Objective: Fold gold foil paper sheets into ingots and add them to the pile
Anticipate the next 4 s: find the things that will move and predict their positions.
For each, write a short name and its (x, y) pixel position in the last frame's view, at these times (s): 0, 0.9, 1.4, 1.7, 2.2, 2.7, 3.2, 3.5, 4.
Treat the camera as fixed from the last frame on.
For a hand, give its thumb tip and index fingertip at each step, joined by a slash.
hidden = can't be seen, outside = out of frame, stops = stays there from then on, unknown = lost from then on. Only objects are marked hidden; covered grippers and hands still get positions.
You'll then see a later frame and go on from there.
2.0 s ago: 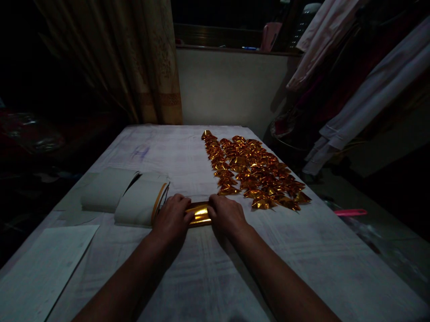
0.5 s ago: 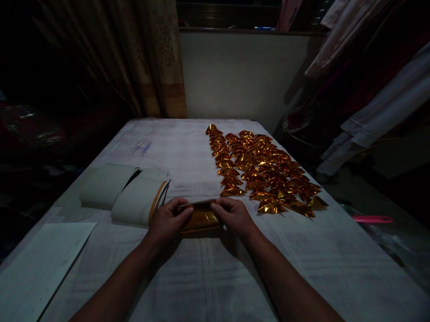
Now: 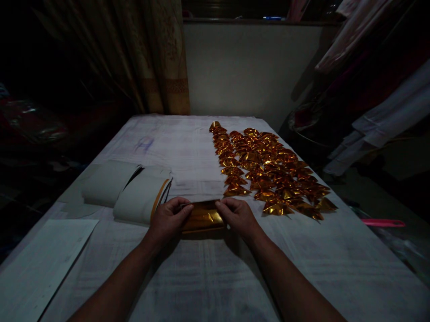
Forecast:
left hand: (194, 207)/(190, 209) (196, 211)/(198, 204) (204, 220)/(199, 218) (203, 221)/(199, 218) (205, 228)/(199, 219) (203, 230)/(200, 217) (202, 229)/(200, 219) (204, 227)/(200, 218) (198, 230)/(199, 214)
right hand: (214, 203)/(218, 215) (219, 209)/(220, 214) (221, 210)/(218, 211) (212, 219)/(210, 221) (211, 228)/(214, 225) (219, 231)/(222, 226) (217, 237)/(212, 222) (207, 260)/(206, 226) (207, 260)/(206, 226)

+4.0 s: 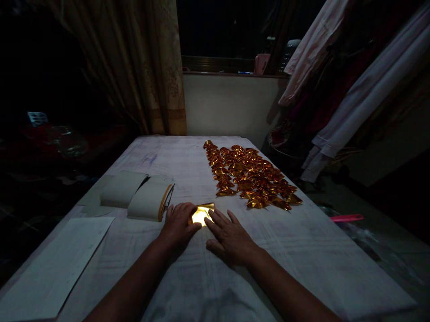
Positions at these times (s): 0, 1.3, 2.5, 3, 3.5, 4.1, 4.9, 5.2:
gold foil sheet: (202, 215) (196, 197) stops
large curved stack of foil papers: (150, 199) (150, 199) (160, 194) (161, 195) (159, 200) stops
small curved stack of foil papers: (123, 190) (123, 190) (123, 190) (123, 190) (132, 184) (133, 166) (140, 160) (139, 159)
left hand: (197, 224)/(198, 211) (193, 212)/(198, 207) (164, 197)/(160, 188) (166, 195)/(157, 186) (139, 188)/(128, 173) (138, 169)/(126, 163) (151, 161)/(140, 158) (142, 161)/(135, 160)
right hand: (205, 244)/(204, 220) (199, 215)/(200, 206) (201, 213)/(196, 204) stops

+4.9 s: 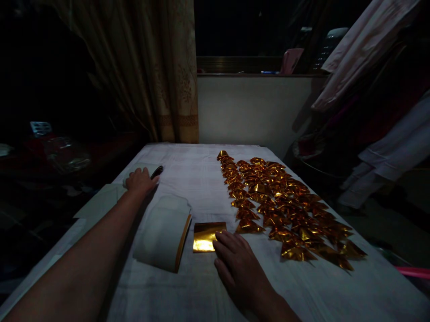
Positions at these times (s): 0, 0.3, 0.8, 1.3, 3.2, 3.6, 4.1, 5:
thin flat stack of foil papers: (99, 203) (99, 203) (99, 203) (107, 201) hidden hidden (161, 156) (143, 178)
left hand: (157, 176)/(146, 171) (147, 177)/(140, 174) (131, 195)/(121, 196) (121, 199)/(100, 201) unknown

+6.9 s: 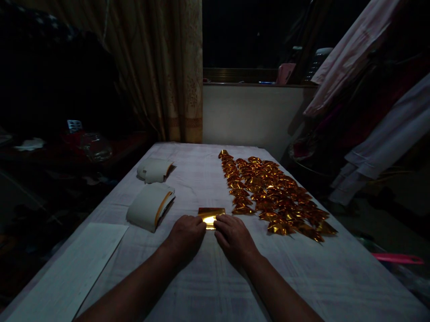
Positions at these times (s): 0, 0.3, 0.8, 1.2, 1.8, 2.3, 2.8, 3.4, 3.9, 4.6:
gold foil sheet: (211, 218) (212, 219) (210, 227) (210, 225) (210, 226) (211, 227) (210, 227) (210, 226) stops
left hand: (200, 228)/(201, 232) (201, 228)/(203, 232) (202, 233)/(197, 239) (200, 230)/(195, 238) (202, 232)/(193, 241) (201, 231)/(193, 240) (199, 231)/(197, 234) (201, 242)/(215, 234) (187, 242)/(204, 233) (186, 243)/(199, 234)
right hand: (218, 231)/(212, 225) (218, 230)/(212, 226) (224, 231)/(225, 236) (225, 228)/(226, 234) (226, 229)/(228, 235) (226, 228)/(228, 235) (227, 230)/(224, 230) (226, 230)/(223, 230) (228, 229)/(223, 226) (211, 252)/(215, 229)

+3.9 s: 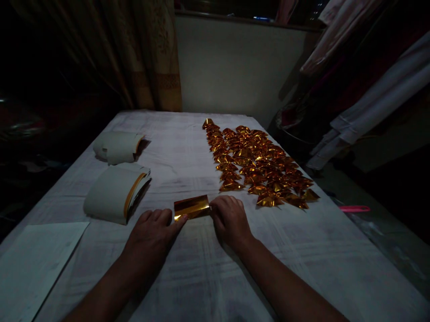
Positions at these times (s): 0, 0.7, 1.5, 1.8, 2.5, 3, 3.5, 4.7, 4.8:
gold foil sheet: (192, 207) (191, 208) (192, 208) (191, 209) (192, 209) (192, 211) (194, 215) (191, 230) (193, 228)
left hand: (168, 231)/(188, 218) (166, 233)/(181, 219) (196, 237)/(196, 216) (178, 232)/(183, 220) (177, 219)/(175, 208) (176, 218)/(174, 205) (176, 218)/(177, 210) (198, 204)/(207, 184) (199, 197)/(204, 182)
right hand: (215, 210)/(209, 208) (197, 237)/(200, 211) (200, 233)/(202, 211) (204, 229)/(202, 213) (210, 214)/(207, 201) (208, 215)/(205, 202) (213, 215)/(210, 216) (201, 221)/(193, 222) (202, 218)/(196, 218)

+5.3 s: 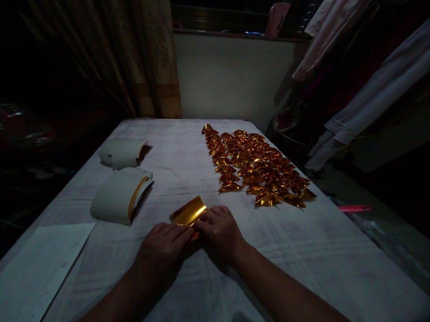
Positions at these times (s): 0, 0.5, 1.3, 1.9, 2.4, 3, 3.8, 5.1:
gold foil sheet: (189, 214) (190, 216) (192, 216) (192, 212) (191, 215) (189, 219) (191, 217) (202, 212)
left hand: (191, 241)/(196, 233) (185, 238)/(188, 238) (186, 228)/(180, 235) (191, 231)/(195, 231) (181, 239)/(192, 233) (168, 239)/(179, 239) (182, 231)/(181, 226) (202, 235)/(205, 215)
right hand: (195, 229)/(195, 227) (207, 225)/(204, 222) (203, 216)/(210, 219) (203, 216)/(208, 214) (209, 213)/(213, 212) (208, 213)/(213, 213) (209, 214)/(208, 205) (214, 202)/(212, 203)

